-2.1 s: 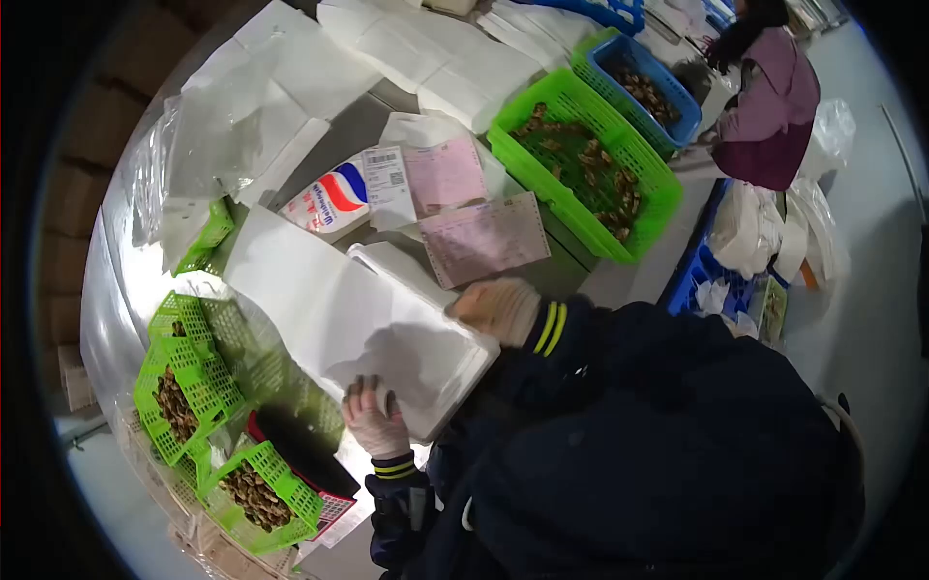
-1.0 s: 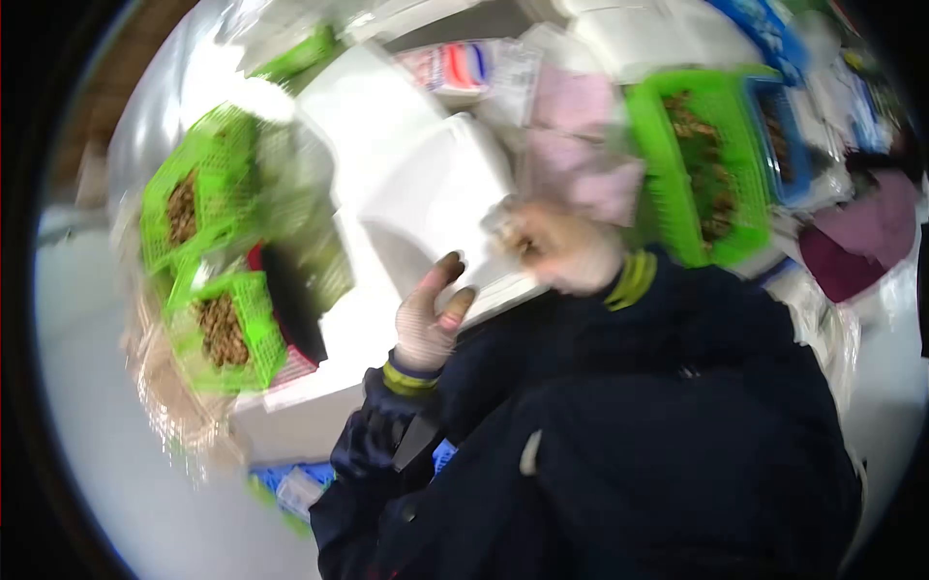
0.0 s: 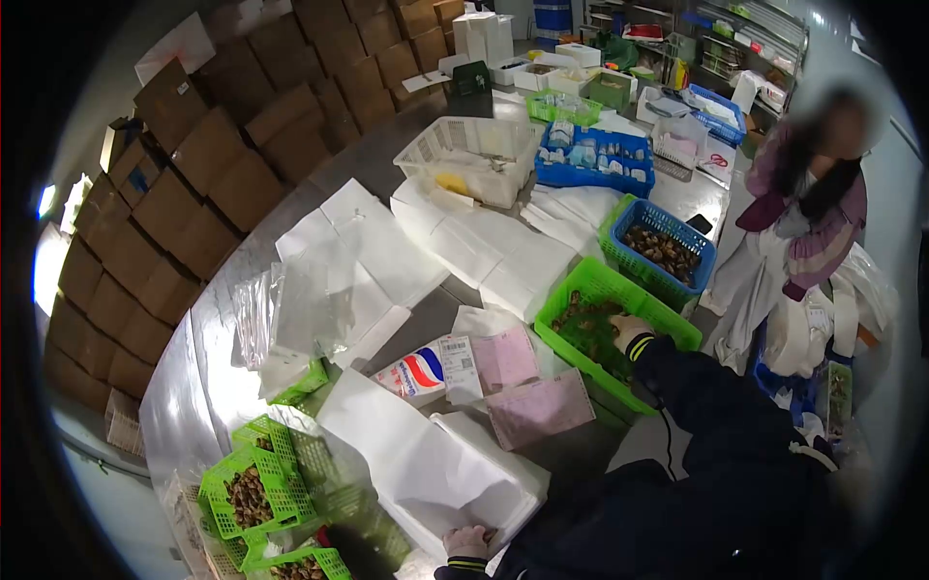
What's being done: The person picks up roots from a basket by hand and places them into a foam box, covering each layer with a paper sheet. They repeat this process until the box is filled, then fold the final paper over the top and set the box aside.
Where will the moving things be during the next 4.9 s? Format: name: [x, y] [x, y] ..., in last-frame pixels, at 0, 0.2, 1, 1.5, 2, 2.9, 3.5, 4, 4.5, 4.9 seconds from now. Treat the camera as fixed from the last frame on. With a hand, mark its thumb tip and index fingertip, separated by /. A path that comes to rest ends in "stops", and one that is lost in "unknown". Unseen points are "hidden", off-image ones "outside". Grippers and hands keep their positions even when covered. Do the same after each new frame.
brown root: hidden [582, 334] [497, 519] stops
brown root: hidden hidden hidden hidden [635, 324] [482, 485] hidden hidden hidden hidden
left hand: [483, 536]/[483, 535] [487, 535]/[483, 535] [483, 533]/[485, 534] [484, 535]/[481, 533] [496, 526]/[492, 520] [496, 523]/[493, 520] [495, 520]/[494, 520] [501, 521]/[496, 519] [479, 532]/[478, 532] [476, 522]/[475, 524]
right hand: [616, 336]/[612, 325] [571, 346]/[579, 327] [502, 510]/[504, 504] [495, 506]/[489, 500] [634, 319]/[634, 312] [485, 491]/[480, 483] [513, 496]/[520, 492] [511, 500]/[518, 496] [506, 494]/[513, 489] [502, 491]/[508, 488]

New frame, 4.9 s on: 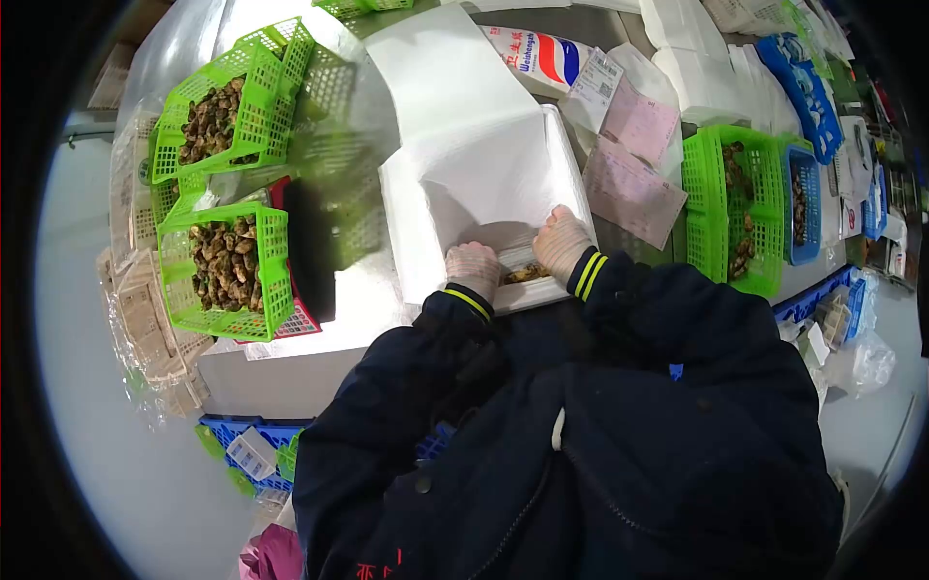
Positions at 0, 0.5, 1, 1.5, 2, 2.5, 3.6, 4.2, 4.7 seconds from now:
brown root: hidden hidden hidden hidden hidden hidden [559, 232] [524, 275] [529, 275]
left hand: [487, 261]/[482, 262] [485, 267]/[480, 265] [488, 275]/[484, 278] [477, 279]/[475, 279] [477, 276]/[473, 282] [481, 284]/[475, 283] [562, 223]/[570, 219] [531, 278]/[533, 259] [536, 281]/[532, 276]
right hand: [546, 246]/[552, 247] [547, 243]/[552, 244] [547, 253]/[550, 252] [551, 256]/[559, 256] [550, 258]/[555, 258] [542, 267]/[547, 260] [692, 193]/[687, 170] [641, 196]/[634, 186] [733, 160]/[732, 147]

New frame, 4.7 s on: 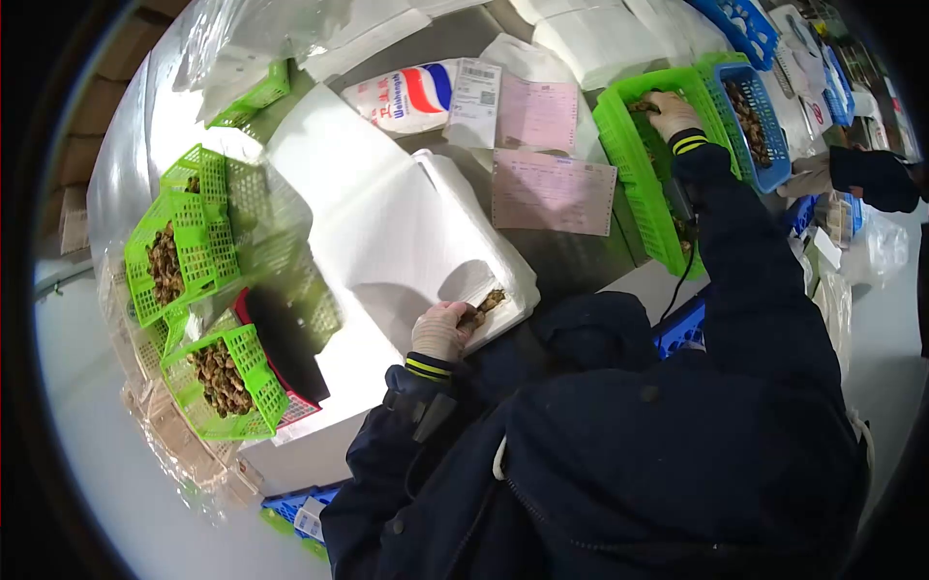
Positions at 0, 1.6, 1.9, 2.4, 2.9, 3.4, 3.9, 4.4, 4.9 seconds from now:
brown root: [643, 107] [451, 311] stops
brown root: hidden hidden hidden hidden hidden [645, 118] [459, 280] [461, 293] [471, 286]
left hand: [474, 320]/[470, 315] [425, 329]/[421, 328] [439, 327]/[437, 314] [444, 322]/[440, 310] [447, 324]/[441, 313] [447, 319]/[441, 311] [446, 320]/[441, 313] [446, 323]/[447, 312] [422, 319]/[423, 320]
right hand: [653, 111]/[648, 97] [614, 103]/[618, 96] [652, 103]/[666, 94] [560, 134]/[555, 118] [592, 149]/[586, 140] [636, 128]/[640, 109] [470, 284]/[460, 285] [464, 282]/[476, 279] [472, 264]/[480, 262]

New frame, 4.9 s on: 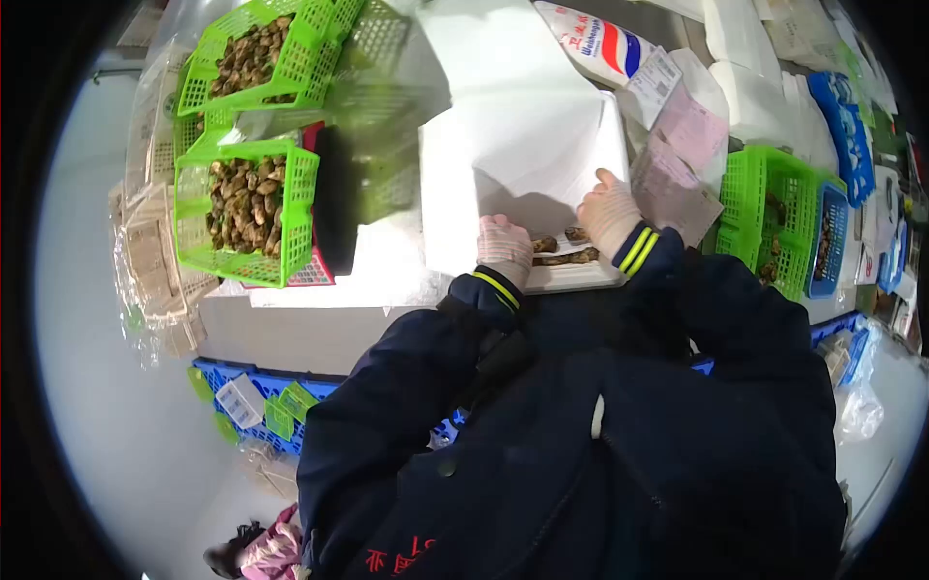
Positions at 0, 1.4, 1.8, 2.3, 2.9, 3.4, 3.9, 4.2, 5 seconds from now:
brown root: hidden hidden hidden [787, 210] [741, 238] [516, 230] hidden hidden [524, 235]
brown root: hidden hidden hidden hidden hidden hidden [770, 210] [580, 194] [547, 230]
left hand: [518, 239]/[515, 240] [522, 243]/[522, 244] [516, 243]/[514, 247] [525, 259]/[530, 243] [730, 252]/[725, 236] [516, 235]/[519, 224] [507, 236]/[512, 230] [499, 232]/[502, 231] [506, 247]/[514, 232]
right hand: [592, 214]/[596, 217] [587, 228]/[590, 225] [583, 236]/[584, 232] [777, 220]/[784, 215] [752, 244]/[749, 224] [756, 220]/[753, 211] [772, 206]/[780, 193] [592, 208]/[581, 190] [668, 232]/[670, 208]

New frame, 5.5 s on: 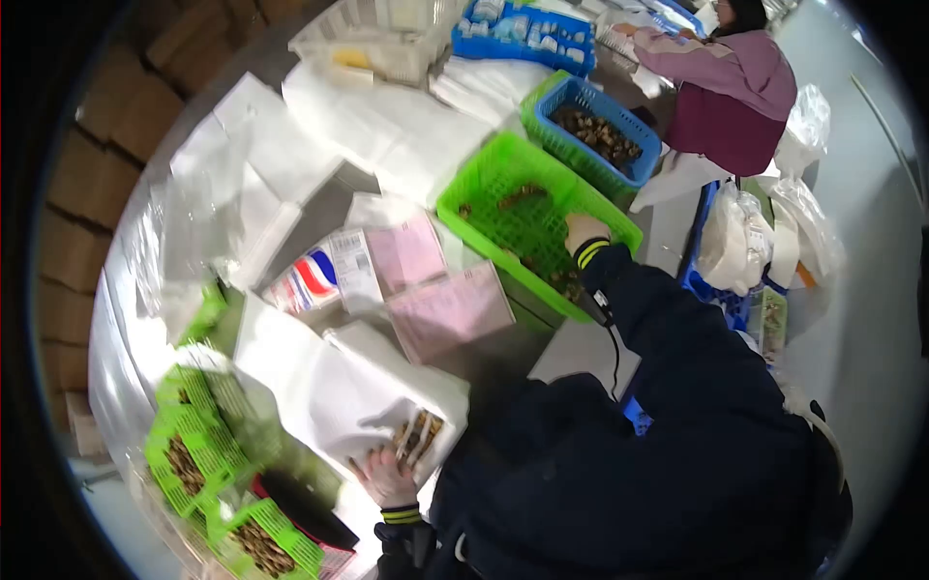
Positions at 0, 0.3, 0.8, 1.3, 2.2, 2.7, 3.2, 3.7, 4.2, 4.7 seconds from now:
brown root: hidden [550, 218] [400, 424] [409, 410] [411, 413] [412, 416] [412, 416] [412, 416] [412, 416] hidden
brown root: hidden hidden hidden hidden hidden hidden hidden [579, 233] [541, 269] [379, 439]
left hand: [400, 464]/[391, 449] [400, 456]/[391, 442] [396, 448]/[389, 434] [398, 449]/[395, 441] [373, 440]/[372, 440] [379, 448]/[381, 447] [381, 457]/[384, 456] [397, 458]/[391, 448] [489, 393]/[481, 371] [383, 441]/[377, 430]
right hand: [567, 238]/[573, 222] [541, 224]/[545, 202] [390, 429]/[388, 421] [402, 405]/[409, 395] [393, 393]/[396, 389] [404, 403]/[406, 397] [409, 404]/[418, 400] [569, 231]/[571, 222] [544, 287]/[546, 277] [533, 250]/[531, 234]

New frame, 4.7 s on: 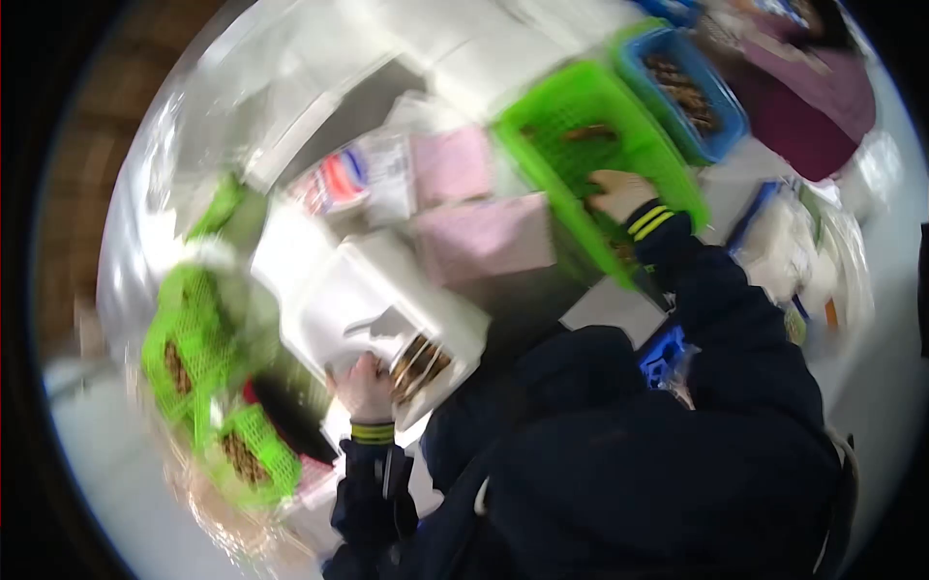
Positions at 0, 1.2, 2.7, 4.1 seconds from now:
brown root: [592, 200] [392, 351] hidden hidden
left hand: [383, 368]/[378, 356] [371, 373]/[374, 364] [403, 360]/[400, 342] [402, 365]/[396, 340]
right hand: [591, 196]/[592, 177] [391, 339]/[397, 330] [584, 139]/[583, 134] [404, 319]/[412, 312]

